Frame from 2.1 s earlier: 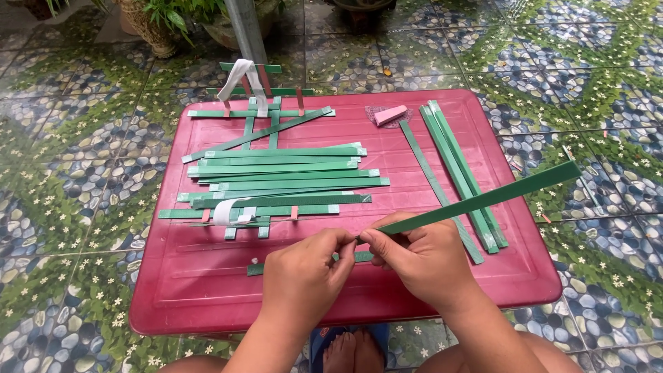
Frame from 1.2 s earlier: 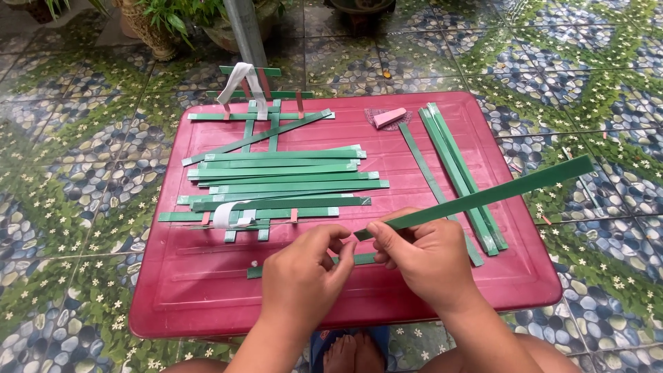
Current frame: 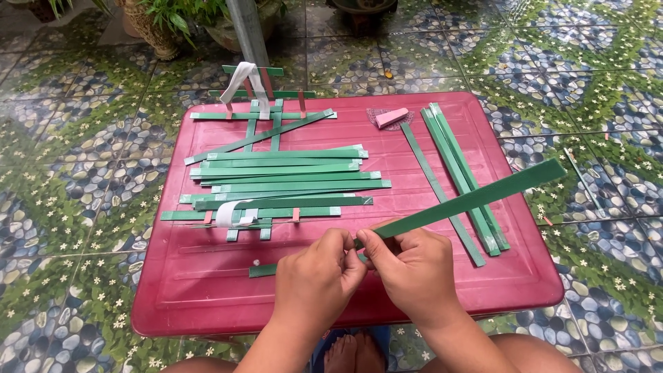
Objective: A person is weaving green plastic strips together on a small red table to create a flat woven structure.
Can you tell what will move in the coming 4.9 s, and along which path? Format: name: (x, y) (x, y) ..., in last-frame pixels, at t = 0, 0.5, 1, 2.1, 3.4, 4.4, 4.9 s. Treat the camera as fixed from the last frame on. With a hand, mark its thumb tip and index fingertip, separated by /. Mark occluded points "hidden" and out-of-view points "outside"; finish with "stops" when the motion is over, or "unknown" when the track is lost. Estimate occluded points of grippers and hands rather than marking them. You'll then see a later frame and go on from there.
green plastic strip: (459, 205) (460, 199) (450, 203) (441, 205) (448, 195) (446, 193) (387, 172)
left hand: (346, 252)/(343, 246) (351, 256)/(351, 258) (365, 247)/(355, 253) (354, 250)/(356, 250) (375, 256)/(367, 245) (348, 239)/(346, 233) (363, 245)/(351, 246)
right hand: (361, 233)/(367, 260) (371, 220)/(372, 241) (378, 219)/(375, 241) (381, 238)/(390, 255) (386, 219)/(395, 235) (390, 220)/(394, 236) (378, 235)/(377, 239)

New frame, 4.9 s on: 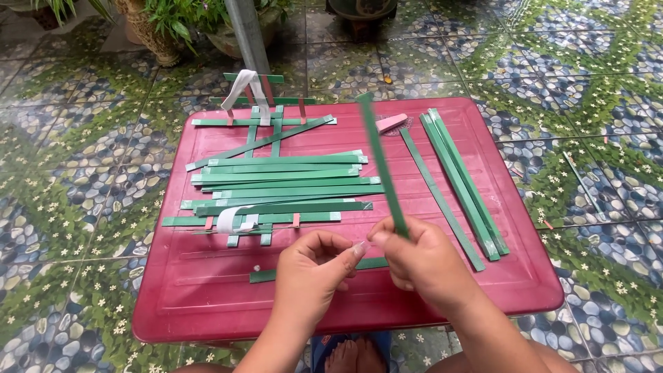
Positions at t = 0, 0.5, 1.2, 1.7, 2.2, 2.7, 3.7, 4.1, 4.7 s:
green plastic strip: (385, 176) (384, 179) (374, 185) (368, 198) (356, 200) (320, 270) outside (545, 123) (409, 196)
left hand: (362, 250)/(350, 251) (359, 257)/(365, 243) (350, 241)/(358, 254) (350, 250)/(374, 254) (352, 268)/(363, 255) (365, 273)/(371, 274) (334, 237)/(362, 244) (347, 245)/(366, 243) (365, 256)/(366, 261)
right hand: (376, 239)/(375, 244) (371, 239)/(376, 249) (354, 255)/(361, 249) (358, 258)/(357, 249) (355, 262)/(350, 255) (368, 277)/(359, 257) outside/(660, 211) (537, 179)/(529, 187) (373, 230)/(370, 224)

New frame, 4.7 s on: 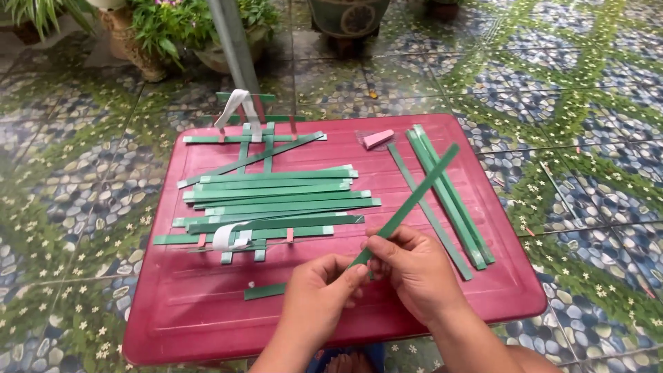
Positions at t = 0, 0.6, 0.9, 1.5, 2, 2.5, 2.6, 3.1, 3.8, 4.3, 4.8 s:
green plastic strip: (406, 208) (435, 205) (413, 213) (374, 289) (360, 260) (366, 268) (368, 272) (380, 276) (392, 237) (390, 257) (327, 288)
left hand: (365, 269)/(365, 274) (339, 256)/(358, 263) (366, 277)/(363, 288) (337, 245)/(337, 247) (334, 247)/(343, 235) (332, 246)/(336, 246) (331, 247)/(335, 249) (332, 254)/(327, 262) (318, 250)/(314, 252) (305, 282)/(298, 301) (262, 300)/(246, 315)
right hand: (371, 243)/(369, 236) (401, 219)/(406, 226) (393, 222)/(383, 228) (357, 278)/(347, 292) (355, 265)/(351, 278) (355, 272)/(376, 293) (357, 277)/(378, 298) (386, 285)/(384, 285) (449, 241)/(443, 231) (435, 251)/(435, 246) (378, 286)/(371, 276)

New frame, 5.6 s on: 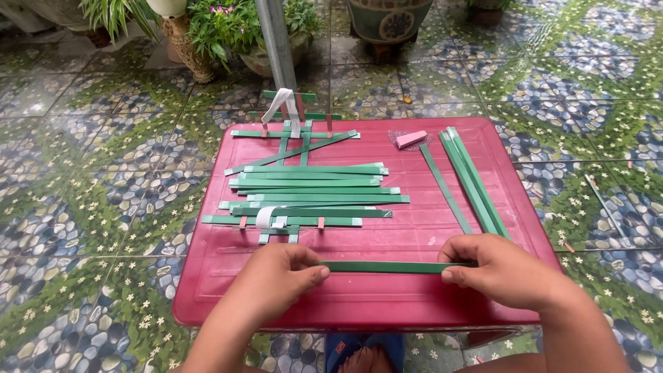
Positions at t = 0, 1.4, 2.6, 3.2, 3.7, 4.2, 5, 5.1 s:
green plastic strip: (388, 268) (375, 280) (373, 277) (371, 280) (374, 283) (376, 282) (386, 284) (386, 283)
green plastic strip: (388, 266) (368, 278) (372, 277) (370, 277) (372, 280) (375, 279) (384, 281) (384, 280)
left hand: (326, 268)/(326, 273) (360, 232)/(366, 229) (366, 240)/(369, 213) (371, 248)/(354, 199) (366, 241)/(350, 204) (364, 236)/(354, 202) (363, 235)/(353, 214) (363, 236)/(353, 214)
right hand: (444, 275)/(451, 279) (375, 294)/(396, 304) (371, 306)/(368, 324) (374, 310)/(375, 327) (373, 313)/(380, 328) (378, 313)/(382, 327) (374, 289)/(401, 297) (374, 287)/(399, 296)

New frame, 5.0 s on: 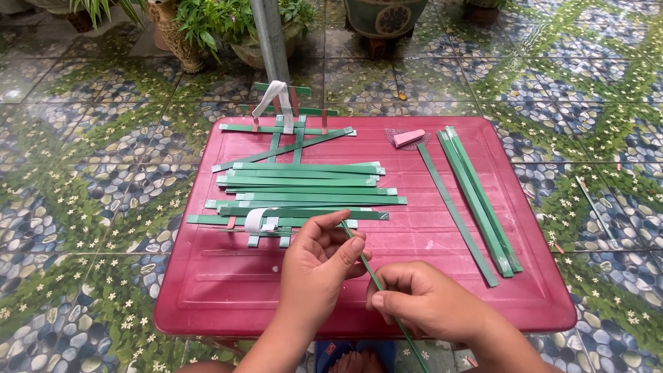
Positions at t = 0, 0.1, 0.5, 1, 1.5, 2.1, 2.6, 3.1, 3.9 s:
green plastic strip: (383, 293) (383, 292) (386, 291) (393, 301) (408, 321) (473, 298) (369, 284) (355, 293) (348, 292)
green plastic strip: (383, 293) (383, 292) (386, 291) (390, 303) (406, 322) (473, 298) (369, 284) (355, 293) (348, 292)
left hand: (361, 242)/(349, 218) (360, 242)/(350, 217) (366, 246)/(354, 218) (356, 237)/(348, 219) (369, 258)/(376, 251) (384, 273)/(402, 282) (353, 248)/(382, 231) (343, 241)/(366, 229) (330, 237)/(361, 225)
right hand: (371, 298)/(399, 307) (371, 296)/(397, 306) (374, 293)/(386, 307) (410, 270)/(388, 246) (372, 312)/(360, 255) (412, 264)/(420, 301) (342, 297)/(377, 326) (328, 307)/(366, 335) (321, 327)/(363, 350)

